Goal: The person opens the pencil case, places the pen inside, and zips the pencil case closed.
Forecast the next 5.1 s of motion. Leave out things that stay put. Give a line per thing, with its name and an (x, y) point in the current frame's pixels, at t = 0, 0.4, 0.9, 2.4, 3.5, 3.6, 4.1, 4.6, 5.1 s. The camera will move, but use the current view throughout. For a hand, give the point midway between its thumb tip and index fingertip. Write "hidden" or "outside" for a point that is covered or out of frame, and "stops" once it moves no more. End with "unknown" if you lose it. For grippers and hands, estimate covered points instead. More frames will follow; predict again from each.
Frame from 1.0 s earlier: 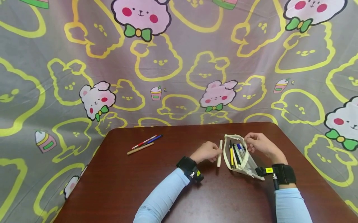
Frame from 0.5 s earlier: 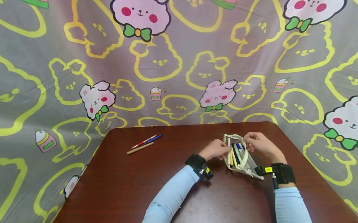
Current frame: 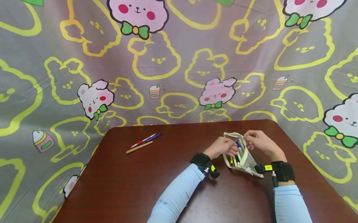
tan wooden-colored pen: (140, 147) (140, 147) (140, 147) (140, 147) (140, 147) (140, 147) (150, 147) (150, 152) (150, 150)
left hand: (237, 145) (232, 145) (220, 142) (177, 137) (148, 145) (145, 146) (141, 146) stops

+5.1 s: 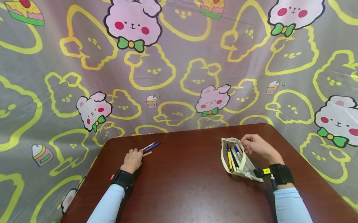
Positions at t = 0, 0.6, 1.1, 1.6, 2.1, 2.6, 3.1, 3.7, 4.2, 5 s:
tan wooden-colored pen: (145, 155) (147, 152) (150, 157) (156, 156) (165, 153) (177, 152) (187, 152) (206, 153) (215, 152) (233, 154)
left hand: (140, 158) (143, 157) (149, 158) (155, 155) (165, 152) (178, 152) (188, 152) (206, 154) (216, 152) (231, 151)

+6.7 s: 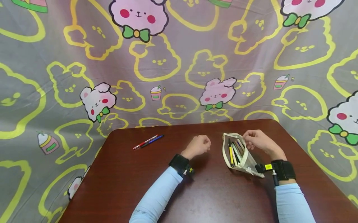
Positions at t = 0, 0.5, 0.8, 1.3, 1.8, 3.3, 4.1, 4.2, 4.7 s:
blue pen: (152, 141) (152, 141) (152, 141) (152, 141) hidden (158, 141) (161, 143) (162, 144) (166, 148)
left hand: (210, 145) (197, 141) (189, 139) (175, 136) (163, 138) (154, 141) (158, 148) (160, 149) (166, 150)

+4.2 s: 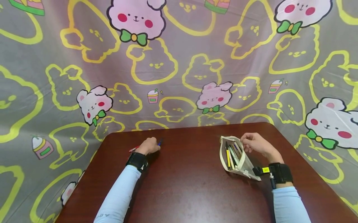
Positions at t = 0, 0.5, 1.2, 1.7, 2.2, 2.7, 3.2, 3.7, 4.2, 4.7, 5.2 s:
blue pen: (158, 146) (163, 150) (176, 149) (186, 150) (200, 152) (216, 152) (227, 153) (238, 155) stops
left hand: (156, 151) (162, 152) (176, 150) (188, 151) (202, 153) (217, 154) (228, 154) (233, 152) (229, 152) (216, 150) (189, 146)

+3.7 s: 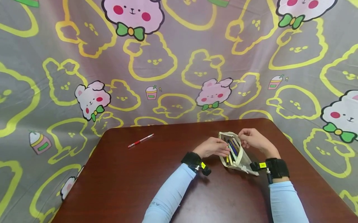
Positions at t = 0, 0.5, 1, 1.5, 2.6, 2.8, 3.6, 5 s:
left hand: (228, 147) (224, 147) (211, 144) (186, 139) (144, 139) (141, 140) (137, 144) (144, 148)

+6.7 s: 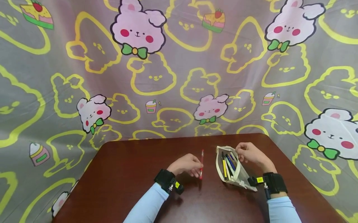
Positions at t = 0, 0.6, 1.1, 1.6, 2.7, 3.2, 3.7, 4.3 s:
red and clear pen: (201, 164) (216, 164) (222, 163) (232, 162) (226, 165) stops
left hand: (202, 169) (217, 168) (223, 166) (227, 160) (215, 149) (216, 151) (216, 149) (214, 148)
right hand: (237, 152) (236, 152) (237, 152) (236, 151) (236, 151) (230, 154) (223, 142) (216, 147)

